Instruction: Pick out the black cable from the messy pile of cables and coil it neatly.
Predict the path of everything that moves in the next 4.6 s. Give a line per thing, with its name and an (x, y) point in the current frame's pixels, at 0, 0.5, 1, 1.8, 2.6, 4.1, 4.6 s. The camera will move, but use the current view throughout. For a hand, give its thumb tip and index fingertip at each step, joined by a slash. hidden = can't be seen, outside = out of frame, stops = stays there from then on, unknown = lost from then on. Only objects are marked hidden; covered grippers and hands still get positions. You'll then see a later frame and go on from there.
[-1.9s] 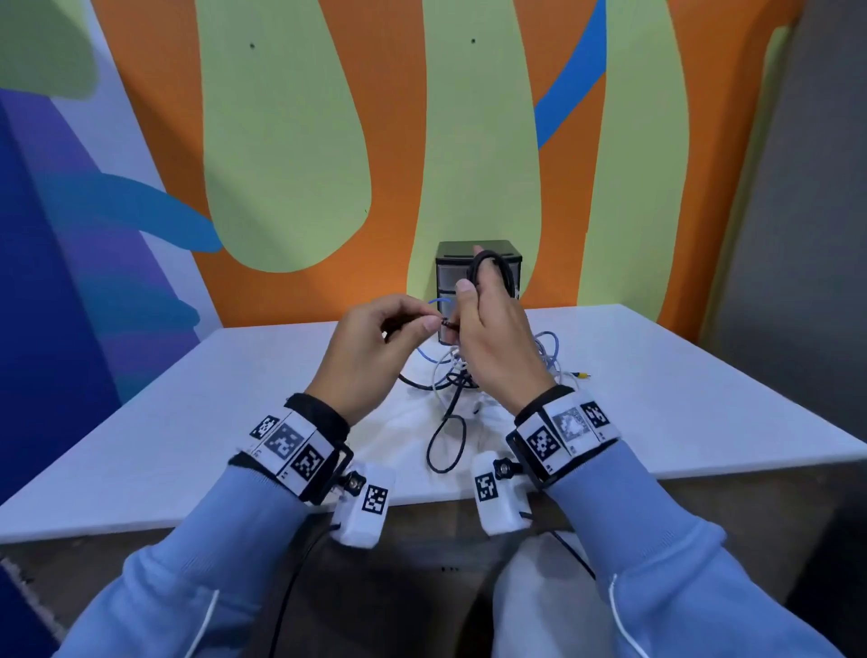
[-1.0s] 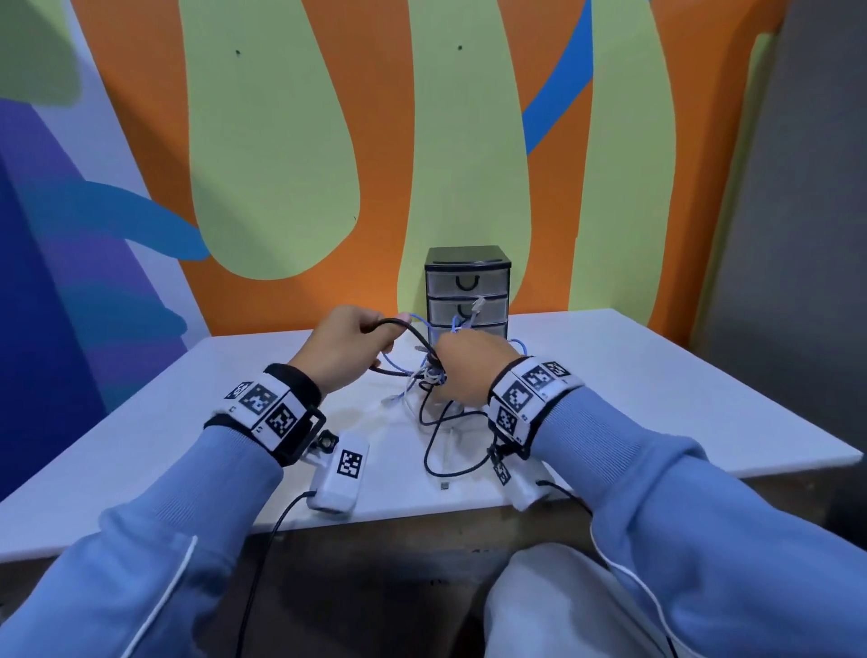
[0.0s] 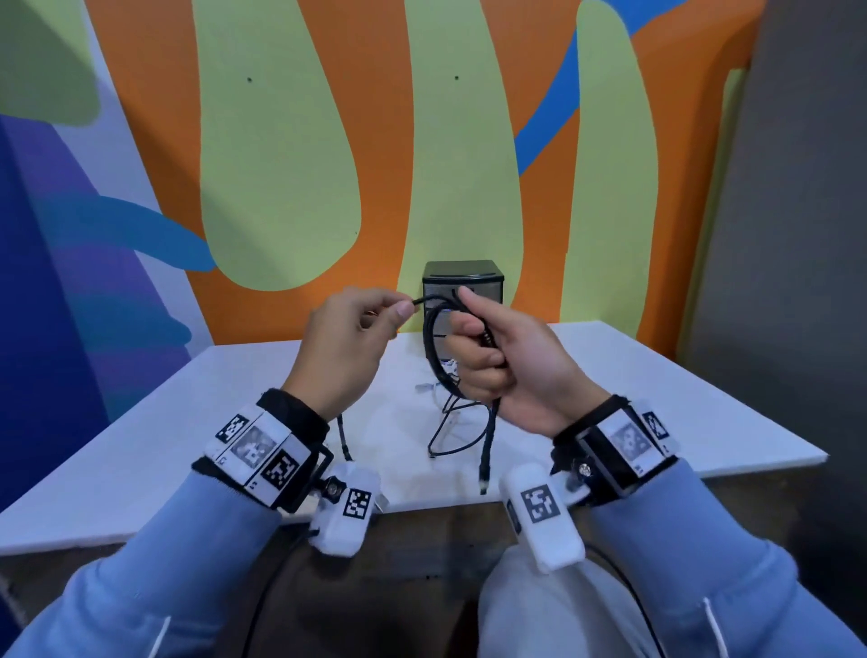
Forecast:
black braided cable: (440, 346) (429, 367) (421, 364) (420, 389) (440, 368) (424, 353) (448, 361)
blue network cable: (462, 328) (513, 354) stops
left hand: (407, 302)/(413, 308) (415, 376)/(413, 338) (411, 362)/(435, 311) (390, 359)/(404, 346) (420, 366)/(410, 363) (446, 382)/(457, 399) (345, 345)/(368, 344)
right hand: (462, 291)/(478, 330) (463, 317)/(464, 362) (442, 308)/(436, 354) (437, 332)/(450, 385) (481, 315)/(493, 371) (460, 325)/(470, 379) (498, 330)/(480, 370)

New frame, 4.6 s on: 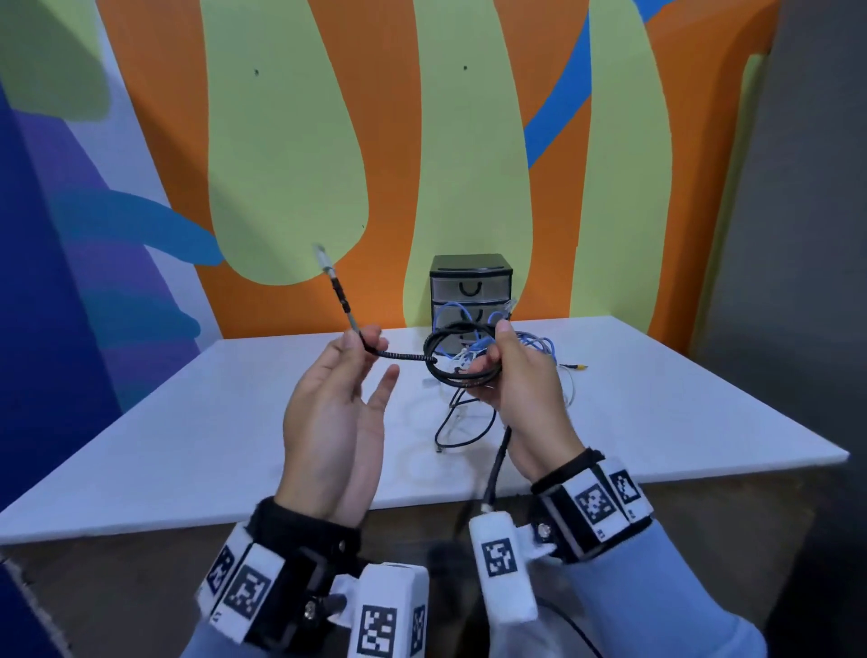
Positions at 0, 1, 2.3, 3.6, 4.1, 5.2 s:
black braided cable: (455, 354) (428, 369) (446, 398) (436, 408) (425, 383) (454, 346)
left hand: (351, 337)/(374, 336) (459, 385)/(456, 369) (441, 354)/(439, 310) (424, 354)/(421, 326) (408, 362)/(422, 328) (390, 381)/(392, 375)
right hand: (506, 323)/(488, 363) (445, 333)/(419, 331) (445, 342)/(408, 365) (431, 336)/(424, 339) (438, 348)/(423, 347) (507, 324)/(491, 313)

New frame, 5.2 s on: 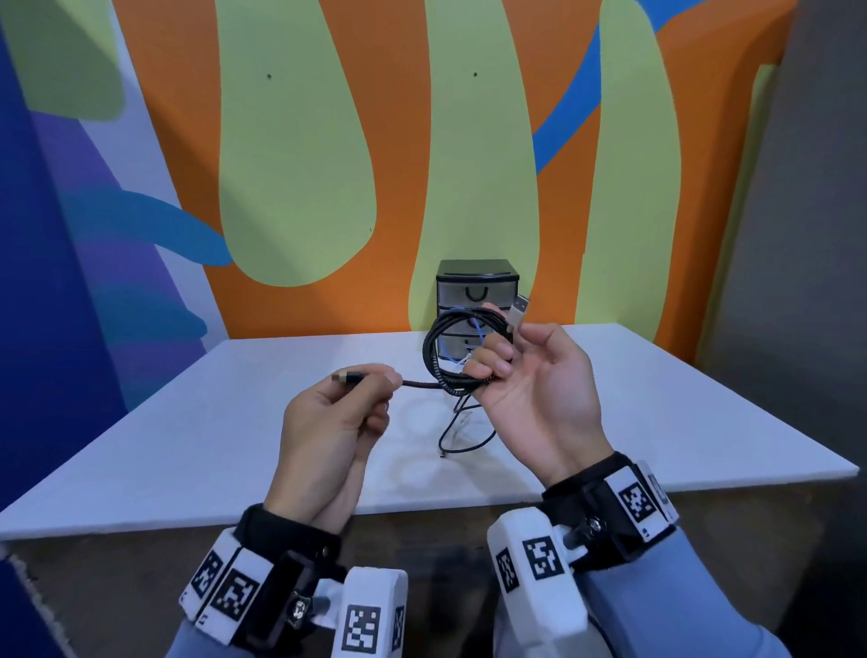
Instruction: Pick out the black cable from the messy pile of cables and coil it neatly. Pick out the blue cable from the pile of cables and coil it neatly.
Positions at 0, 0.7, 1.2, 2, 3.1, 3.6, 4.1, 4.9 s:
black braided cable: (461, 351) (452, 356) (430, 366) (424, 379) (332, 372) hidden hidden hidden
tangled pile of cables: (474, 373) (474, 373) (474, 373) (474, 373) (483, 364) (452, 371) (448, 360) (455, 362)
blue network cable: (474, 346) (474, 346) (474, 346) (474, 346) (471, 333) (436, 336) (433, 343) (445, 348)
left hand: (396, 385)/(398, 379) (438, 364)/(438, 351) (413, 368)/(405, 323) (407, 361)/(410, 340) (319, 357)/(303, 358) (415, 388)/(414, 400) (392, 332)/(400, 333) (423, 287)/(426, 327)
right hand: (514, 330)/(498, 319) (484, 326)/(461, 312) (461, 340)/(438, 319) (429, 318)/(422, 350) (491, 381)/(487, 374) (464, 365)/(457, 359) (454, 298)/(459, 308) (463, 317)/(459, 323)

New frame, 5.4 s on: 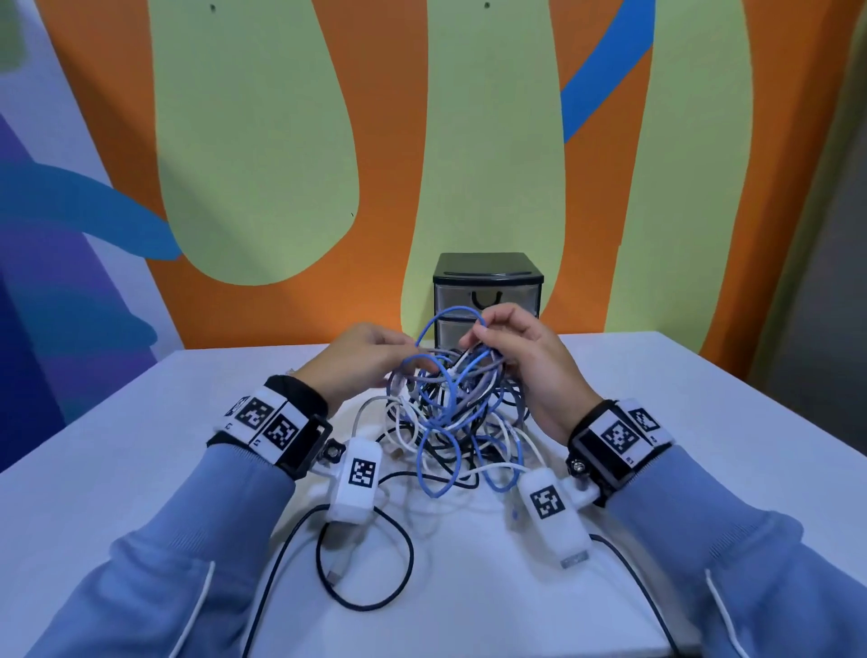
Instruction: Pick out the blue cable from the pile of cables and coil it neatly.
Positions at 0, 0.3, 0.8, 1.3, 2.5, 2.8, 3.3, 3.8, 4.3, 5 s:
tangled pile of cables: (454, 410) (450, 412) (441, 414) (436, 409) (444, 417) (450, 424) (446, 418) (440, 411) stops
blue network cable: (447, 391) (443, 384) (431, 389) (425, 397) (438, 403) (444, 421) (450, 387) (442, 383) (433, 390) (434, 394)
left hand: (417, 356)/(434, 369) (404, 298)/(416, 308) (387, 290)/(379, 276) (388, 341)/(396, 321) (434, 322)/(437, 338) (477, 354)/(484, 337) (441, 345)/(432, 365) (402, 292)/(400, 296) (376, 372)/(386, 389) (424, 355)/(423, 351)
right hand: (479, 330)/(480, 328) (475, 331)/(467, 341) (479, 365)/(471, 332) (461, 373)/(461, 358) (468, 374)/(462, 351) (475, 371)/(477, 356) (511, 316)/(501, 302) (486, 353)/(480, 362) (488, 382)/(482, 386) (454, 391)/(466, 400)

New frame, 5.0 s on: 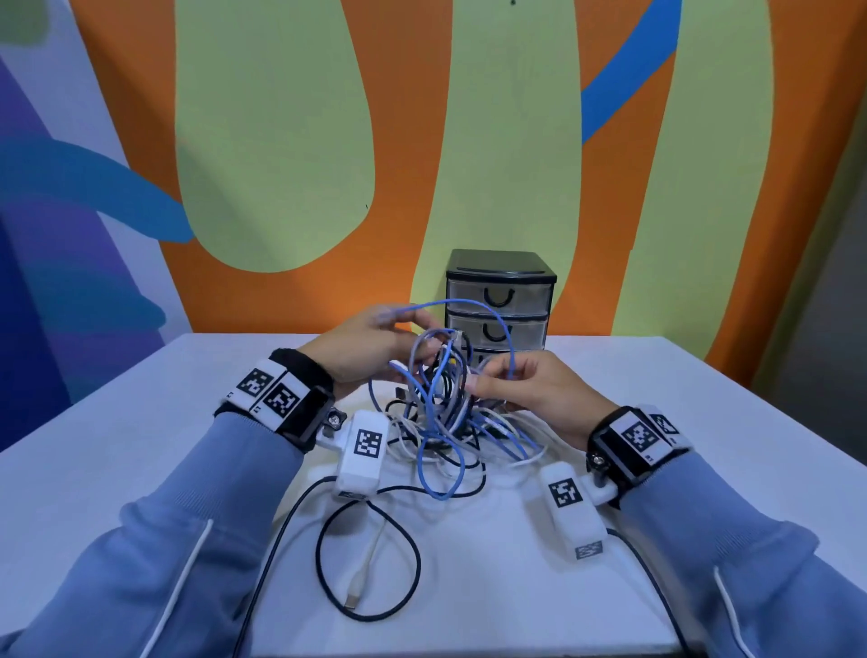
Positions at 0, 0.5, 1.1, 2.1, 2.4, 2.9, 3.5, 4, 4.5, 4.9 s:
tangled pile of cables: (447, 403) (474, 385) (485, 379) (487, 366) (500, 367) (485, 380) (491, 381) (489, 393) stops
blue network cable: (444, 387) (470, 378) (478, 372) (477, 346) (498, 349) (486, 369) (491, 364) (487, 376) (492, 378) (491, 368)
left hand: (436, 348)/(435, 344) (395, 281)/(408, 277) (395, 260)/(389, 303) (347, 236)/(363, 234) (310, 238)/(322, 242) (429, 292)/(439, 285) (449, 333)/(456, 312) (453, 319)/(463, 303) (450, 313)/(471, 307) (421, 323)/(432, 318)
right hand: (466, 384)/(477, 394) (493, 361)/(507, 365) (510, 354)/(506, 330) (505, 338)/(512, 305) (527, 330)/(530, 296) (515, 337)/(509, 336) (532, 299)/(541, 288) (474, 349)/(473, 328) (481, 342)/(489, 336) (536, 295)/(541, 316)

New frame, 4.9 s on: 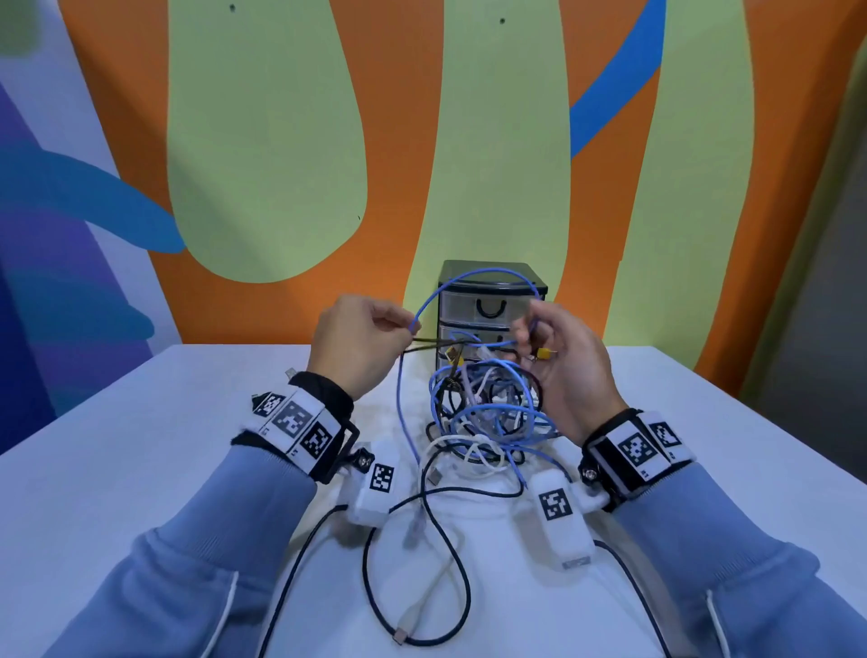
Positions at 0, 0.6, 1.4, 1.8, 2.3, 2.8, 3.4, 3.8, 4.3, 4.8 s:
tangled pile of cables: (484, 407) (478, 422) (481, 420) (482, 422) (472, 424) (479, 421) (478, 429) (481, 430) (487, 431) (479, 435)
blue network cable: (482, 380) (478, 383) (473, 400) (490, 413) (483, 408) (487, 411) (478, 398) (501, 414) (503, 407) (503, 415)
left hand: (412, 334)/(424, 329) (393, 236)/(399, 241) (425, 325)/(397, 360) (449, 369)/(447, 373) (441, 384)/(437, 385) (437, 350)/(432, 367) (398, 268)/(405, 280) (446, 363)/(446, 368) (475, 364)/(468, 377) (486, 348)/(482, 365)
right hand: (526, 307)/(532, 327) (466, 357)/(448, 355) (499, 361)/(481, 318) (534, 327)/(533, 307) (507, 365)/(492, 334) (494, 350)/(490, 360) (506, 364)/(487, 319) (528, 327)/(515, 354) (539, 292)/(504, 302) (496, 325)/(496, 295)

